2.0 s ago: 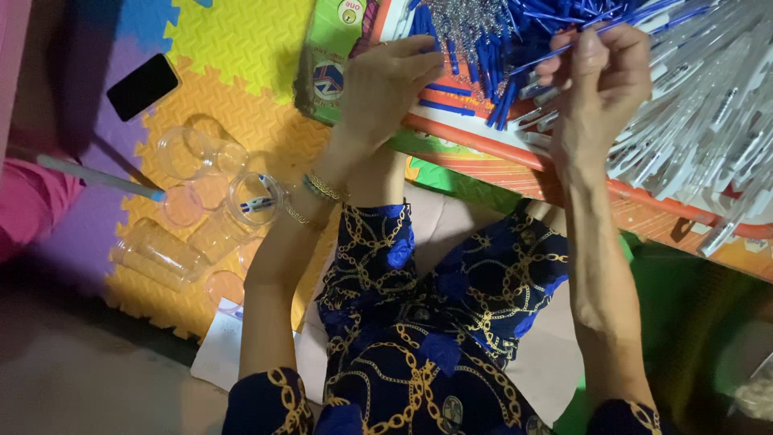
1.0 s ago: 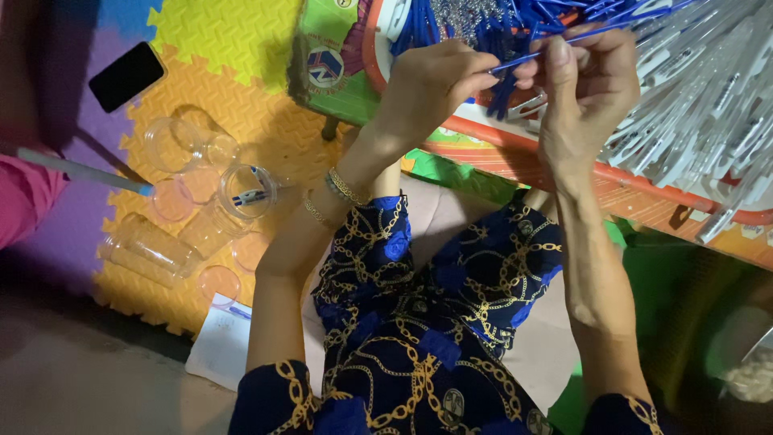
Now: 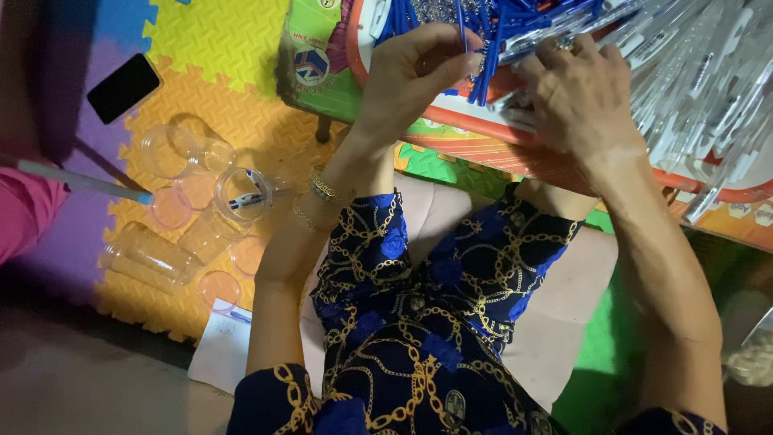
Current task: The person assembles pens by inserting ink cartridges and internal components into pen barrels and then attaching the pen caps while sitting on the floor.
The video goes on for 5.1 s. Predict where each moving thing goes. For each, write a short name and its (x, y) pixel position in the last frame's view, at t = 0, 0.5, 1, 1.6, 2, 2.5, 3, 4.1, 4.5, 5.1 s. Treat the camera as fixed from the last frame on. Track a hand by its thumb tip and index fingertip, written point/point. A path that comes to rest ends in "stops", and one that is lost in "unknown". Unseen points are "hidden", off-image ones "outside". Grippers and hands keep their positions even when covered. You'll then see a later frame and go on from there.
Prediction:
clear pen barrel with white clip: hidden (513, 62) (489, 63) (476, 68) (480, 80) (391, 78) (411, 88) (438, 114) (451, 130) (465, 134)
blue plastic pen plunger: hidden hidden hidden hidden hidden hidden (441, 73) (502, 82) (517, 98) (536, 114)
left hand: (477, 61)/(479, 51) (475, 41)/(480, 25) (463, 23)/(451, 28) (461, 36)/(457, 49) (491, 78)/(494, 29) (396, 88)/(402, 58) (411, 106)/(416, 73) (444, 122)/(452, 95) (468, 135)/(486, 104) (491, 138)/(511, 115)
right hand: (530, 100)/(530, 65) (512, 58)/(512, 48) (462, 71)/(468, 58) (449, 79)/(461, 85) (476, 83)/(465, 99) (430, 78)/(428, 59) (441, 72)/(450, 52) (513, 78)/(509, 65) (529, 94)/(525, 89) (542, 112)/(541, 99)

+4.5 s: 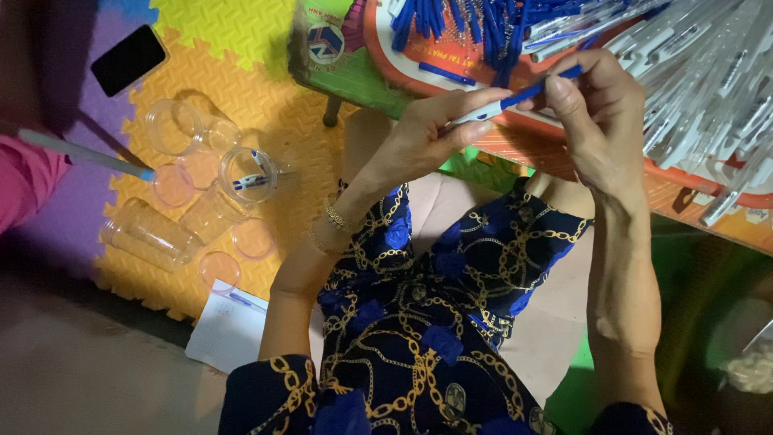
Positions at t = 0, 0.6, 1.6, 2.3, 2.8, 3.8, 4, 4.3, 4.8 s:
clear pen barrel with white clip: (465, 118) (479, 123) (486, 129) (483, 129) (379, 144) (247, 181) (247, 181) hidden hidden
blue plastic pen plunger: (540, 87) (558, 104) (555, 111) (515, 115) (344, 100) hidden hidden hidden hidden
left hand: (486, 123)/(506, 91) (509, 128)/(532, 104) (505, 141)/(513, 113) (496, 142)/(508, 100) (386, 138)/(357, 88) (218, 176)/(218, 177) (226, 175)/(227, 178) (309, 118)/(313, 102) (472, 62)/(479, 69)
right hand: (553, 82)/(548, 78) (565, 103)/(565, 89) (559, 110)/(559, 98) (525, 123)/(518, 107) (399, 190)/(406, 166) (575, 35)/(574, 36) (566, 45)/(559, 26) (558, 38)/(557, 35) (679, 76)/(690, 81)

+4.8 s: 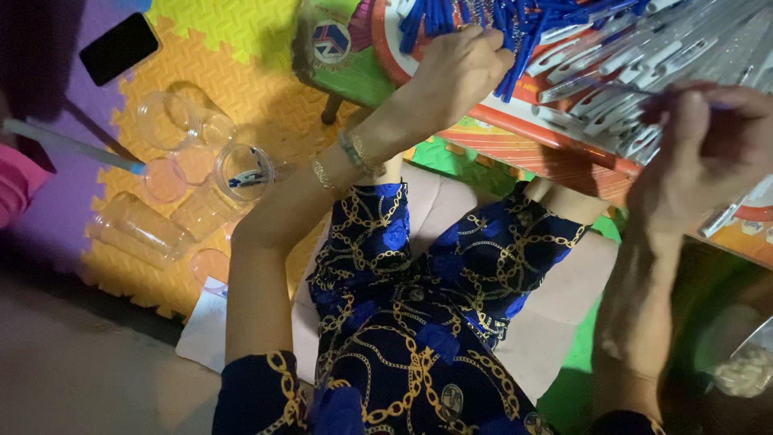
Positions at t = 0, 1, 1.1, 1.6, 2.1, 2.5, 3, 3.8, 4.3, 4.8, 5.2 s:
thin blue ink cartridge: (664, 97) (588, 99) (590, 100) (614, 99) (597, 103) (593, 104) (587, 105) (514, 27) hidden hidden hidden
clear pen barrel with white clip: hidden hidden hidden hidden hidden hidden hidden hidden (555, 43) (530, 54) (425, 71)
left hand: (478, 67)/(485, 74) (497, 80)/(500, 80) (495, 80)/(499, 77) (497, 82)/(502, 78) (500, 87)/(505, 81) (499, 91)/(507, 84) (501, 98)/(504, 91) (523, 45)/(514, 59) (545, 4)/(485, 54) (543, 7)/(516, 41) (447, 6)/(457, 18)
right hand: (688, 93)/(699, 98) (638, 100)/(648, 105) (642, 102)/(653, 108) (662, 102)/(671, 109) (654, 101)/(661, 110) (650, 99)/(656, 109) (634, 96)/(644, 105) (582, 71)/(590, 62) (547, 25)/(553, 24) (535, 46)/(531, 43) (476, 53)/(476, 39)

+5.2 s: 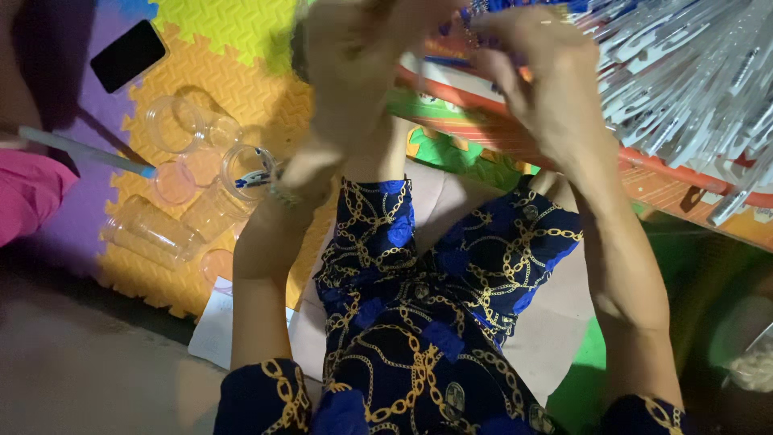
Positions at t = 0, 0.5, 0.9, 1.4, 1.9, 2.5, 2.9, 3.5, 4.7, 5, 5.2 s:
clear pen barrel with white clip: (419, 60) (434, 68) (472, 90) (484, 111) (476, 123) (474, 127) (468, 137) (481, 132) (476, 152) (478, 157) (486, 157)
blue plastic pen plunger: hidden (465, 46) (571, 14) (553, 50) (547, 63) (536, 72) (509, 90) (526, 106) (534, 116) (525, 114) (541, 114)
left hand: outside/(450, 5) (440, 84)/(448, 42) (467, 94)/(487, 60) (489, 100)/(516, 69) (492, 102)/(514, 89) (497, 102)/(518, 89) (491, 107)/(511, 97) (496, 138)/(517, 103) (495, 140)/(518, 125) (503, 135)/(519, 120) (512, 138)/(535, 118)
right hand: (474, 43)/(473, 29) (451, 65)/(461, 37) (562, 20)/outside (546, 42)/(586, 11) (545, 61)/(569, 37) (532, 68)/(554, 57) (516, 103)/(518, 92) (534, 99)/(530, 93) (539, 115)/(542, 115) (532, 115)/(531, 119) (543, 107)/(553, 109)

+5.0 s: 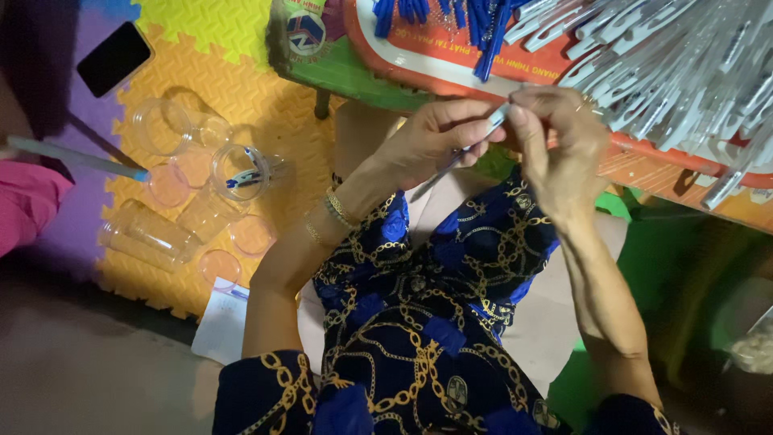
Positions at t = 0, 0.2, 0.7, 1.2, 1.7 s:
clear pen barrel with white clip: (464, 150) (472, 149) (470, 153) (475, 160) (484, 150)
blue plastic pen plunger: (510, 104) (526, 103) (523, 103) (531, 109) (540, 96)
left hand: (488, 126)/(504, 109) (496, 129)/(520, 107) (492, 126)/(514, 118) (508, 134)/(529, 120) (499, 129)/(523, 122)
right hand: (516, 105)/(516, 108) (527, 96)/(538, 97) (526, 109)/(521, 98) (531, 107)/(535, 95) (552, 101)/(546, 93)

